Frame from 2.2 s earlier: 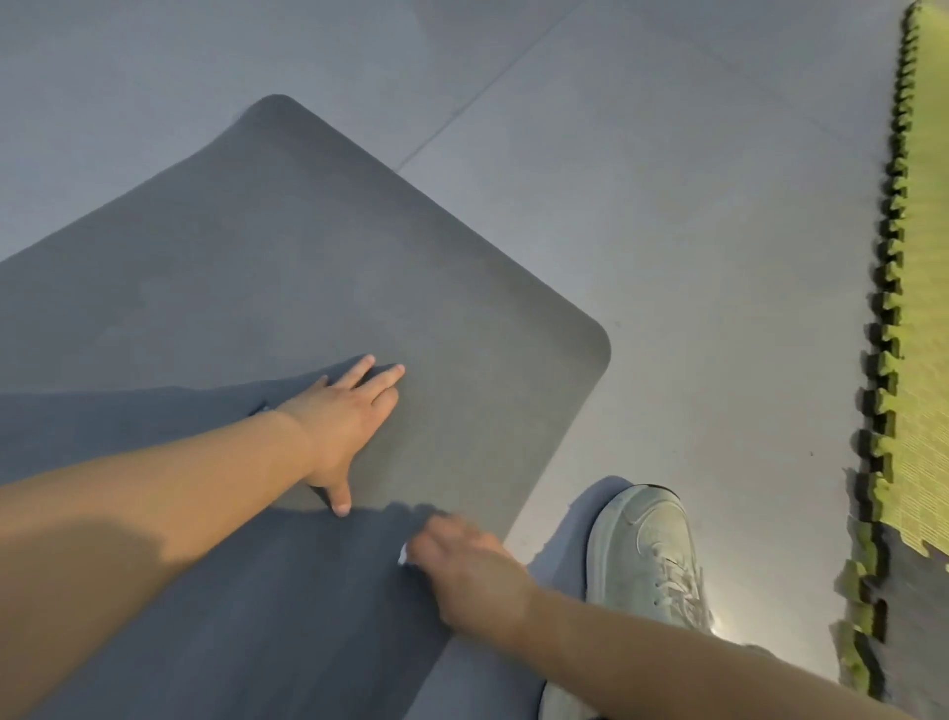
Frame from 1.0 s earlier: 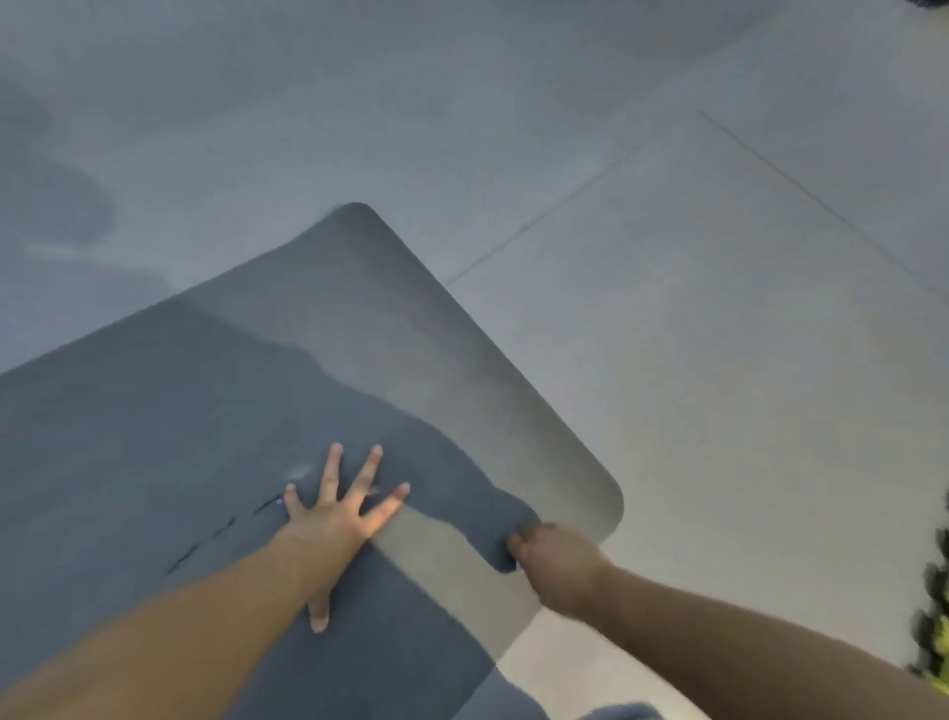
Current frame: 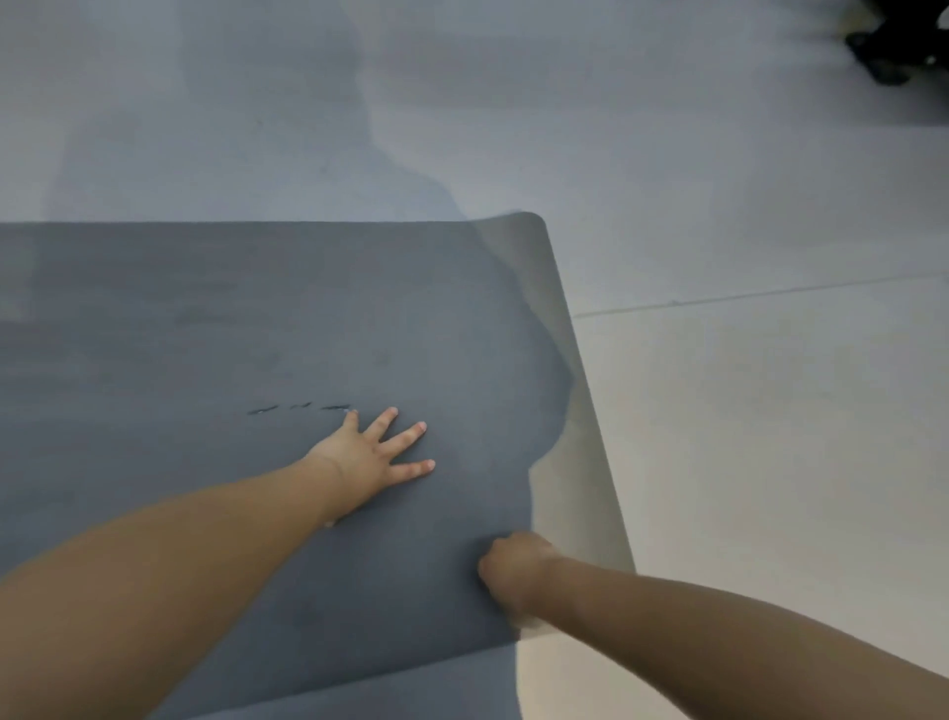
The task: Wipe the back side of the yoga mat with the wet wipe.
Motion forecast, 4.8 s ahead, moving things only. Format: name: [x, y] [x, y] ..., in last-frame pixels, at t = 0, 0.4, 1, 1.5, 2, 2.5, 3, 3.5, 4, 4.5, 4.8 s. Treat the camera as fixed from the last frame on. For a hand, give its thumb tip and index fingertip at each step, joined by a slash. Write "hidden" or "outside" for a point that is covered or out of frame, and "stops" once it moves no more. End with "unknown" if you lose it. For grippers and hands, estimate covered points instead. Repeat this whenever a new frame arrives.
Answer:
white wet wipe: hidden hidden [477, 499] [527, 526] [530, 568] [500, 569] [596, 560] [596, 519] [560, 429] [547, 426] [490, 490]
left hand: [321, 505]/[430, 452] [354, 495]/[410, 444] [364, 477]/[363, 417] [469, 550]/[440, 461] [509, 602]/[518, 465] [460, 589]/[519, 473] [497, 579]/[539, 481] [505, 557]/[521, 452] [504, 542]/[489, 412] [499, 536]/[495, 412] [495, 482]/[497, 408]
right hand: [507, 583]/[501, 570] [516, 588]/[502, 564] [482, 493]/[482, 473] [553, 518]/[531, 514] [546, 573]/[537, 572] [524, 584]/[512, 584] [624, 560]/[609, 560] [618, 520]/[601, 521] [585, 436]/[569, 437] [574, 431]/[557, 428] [513, 501]/[498, 490]

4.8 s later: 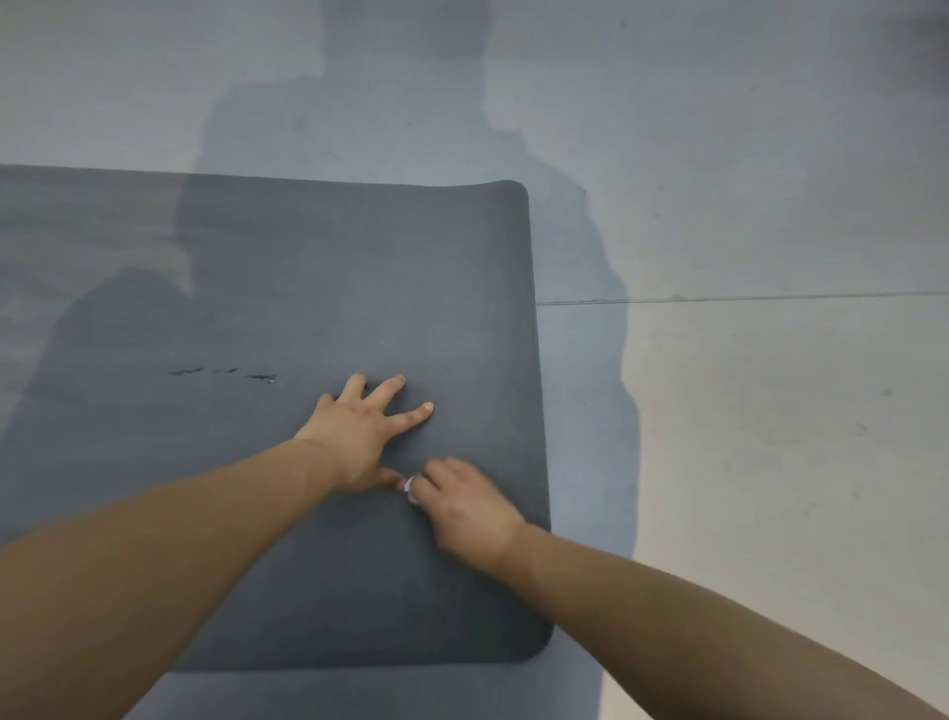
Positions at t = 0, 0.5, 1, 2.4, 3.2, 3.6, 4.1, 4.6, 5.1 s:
white wet wipe: [409, 488] [412, 437] [450, 340] [441, 228] [447, 191] [436, 184] [393, 195] [417, 246] [400, 287]
left hand: [416, 481]/[434, 397] [392, 445]/[404, 361] [397, 419]/[413, 315] [388, 352]/[397, 261] [386, 355]/[397, 263] [387, 353]/[398, 261] [386, 353]/[397, 262] [390, 353]/[397, 259] [382, 351]/[396, 262]
right hand: [434, 504]/[418, 490] [436, 458]/[419, 449] [466, 369]/[453, 350] [458, 246]/[445, 234] [457, 203]/[453, 195] [452, 193]/[447, 186] [412, 206]/[399, 202] [435, 254]/[421, 251] [412, 293]/[404, 289]

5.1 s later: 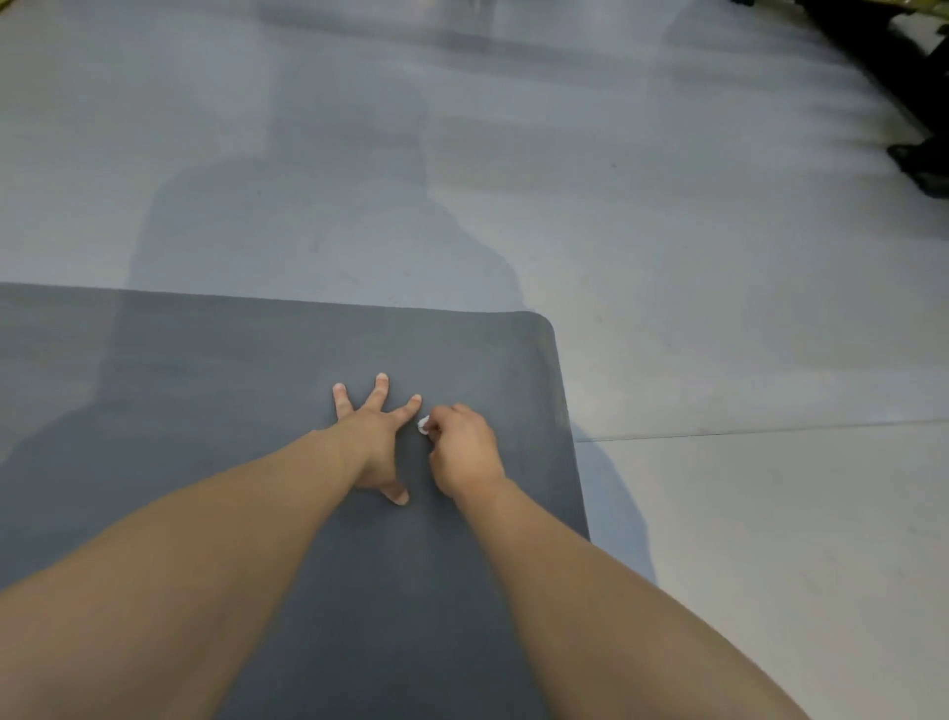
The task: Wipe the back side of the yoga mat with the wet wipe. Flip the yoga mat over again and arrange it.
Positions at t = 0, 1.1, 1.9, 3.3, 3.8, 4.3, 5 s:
white wet wipe: [426, 426] [248, 510] [118, 663] hidden hidden hidden hidden
left hand: [407, 503]/[420, 397] [104, 564]/[167, 427] [107, 550]/[152, 469] outside outside outside outside
right hand: [439, 433]/[429, 427] [261, 535]/[260, 516] [129, 677]/[128, 664] outside outside outside outside

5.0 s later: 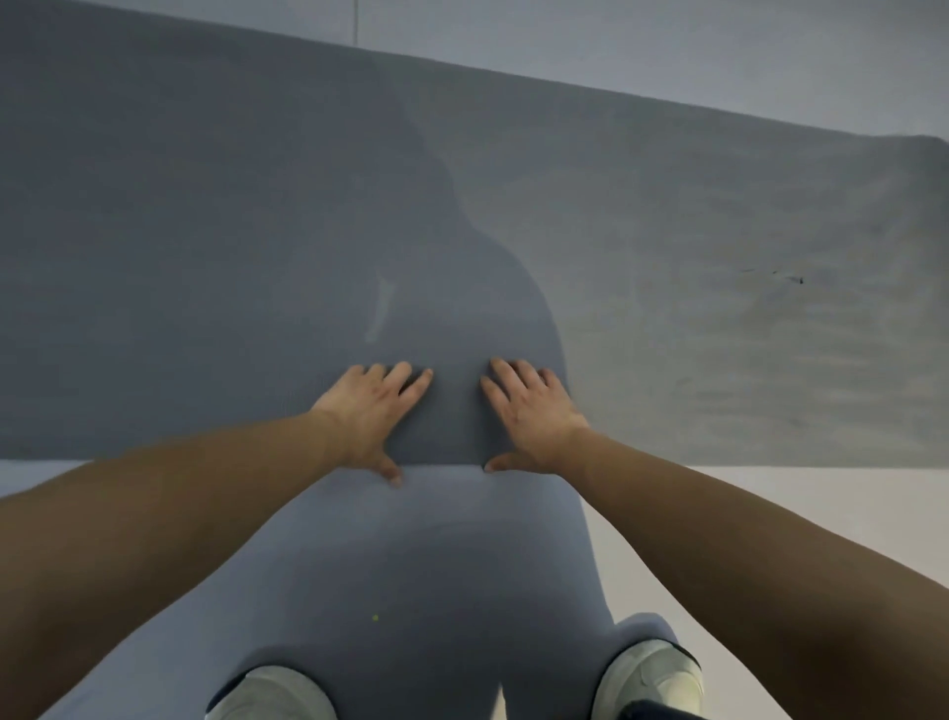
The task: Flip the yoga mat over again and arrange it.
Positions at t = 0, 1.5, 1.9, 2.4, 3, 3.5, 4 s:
gray and blue yoga mat: [452, 267] [485, 111] outside outside outside [476, 32] [430, 157]
left hand: [407, 484]/[428, 365] outside unknown
right hand: [486, 465]/[489, 374] [700, 15]/outside unknown

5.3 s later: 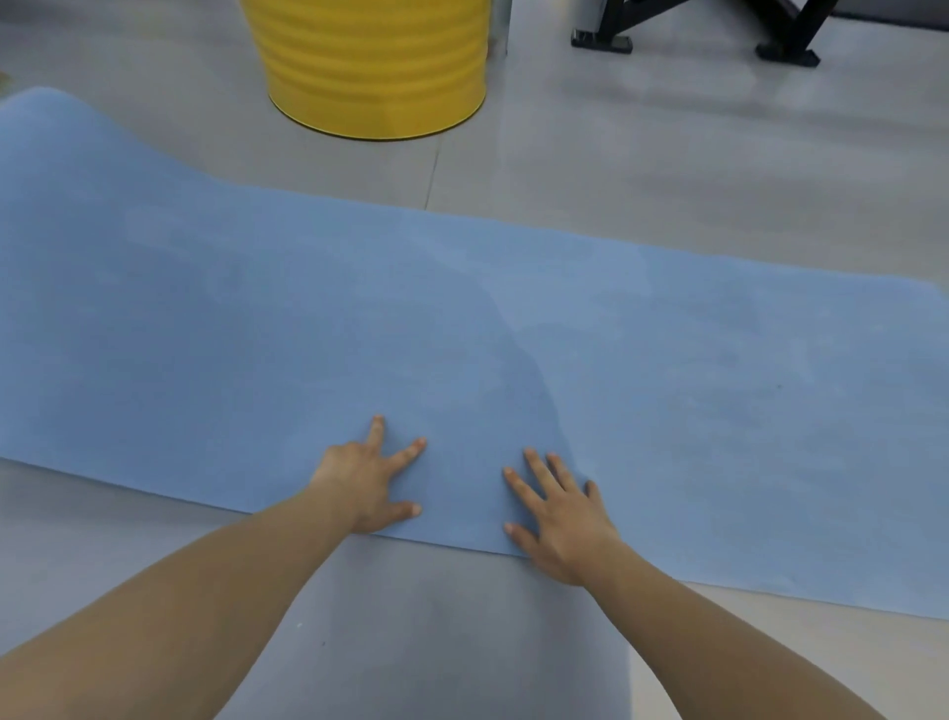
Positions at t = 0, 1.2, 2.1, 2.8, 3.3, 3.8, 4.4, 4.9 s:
gray and blue yoga mat: [452, 379] [452, 379] outside outside [8, 325] [526, 420] stops
left hand: [423, 500]/[427, 431] [348, 452]/[344, 430] outside outside outside outside/[11, 403] [312, 331]/[349, 315] [608, 336]/[638, 324]
right hand: [510, 522]/[510, 466] [437, 465]/[443, 423] outside outside outside [175, 488]/[171, 435] [426, 426]/[438, 371] [841, 476]/[838, 382]

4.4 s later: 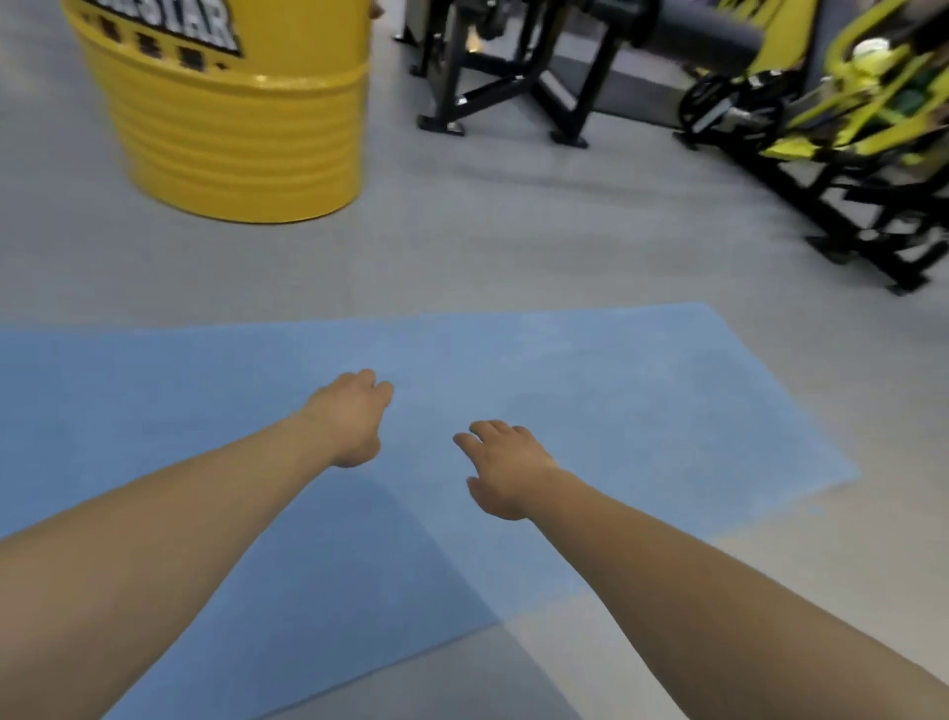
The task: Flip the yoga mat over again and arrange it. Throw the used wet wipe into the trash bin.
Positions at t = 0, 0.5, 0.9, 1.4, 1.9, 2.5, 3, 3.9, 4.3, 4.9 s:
white wet wipe: hidden hidden hidden hidden hidden hidden hidden [588, 397] [530, 382] [462, 360]
left hand: [359, 422]/[375, 402] [590, 387]/[595, 375] [665, 457]/[647, 416] [679, 492]/[646, 436] [681, 499]/[646, 438] [681, 510]/[652, 449] [661, 489]/[637, 457] [593, 392]/[592, 392] [540, 389]/[517, 352] [437, 348]/[423, 339]
right hand: [470, 471]/[460, 429] [707, 434]/[692, 388] [745, 468]/[737, 438] [751, 472]/[754, 444] [744, 468]/[747, 437] [755, 484]/[757, 451] [755, 489]/[760, 460] [621, 398]/[605, 375] [535, 394]/[522, 373] [494, 392]/[485, 376]

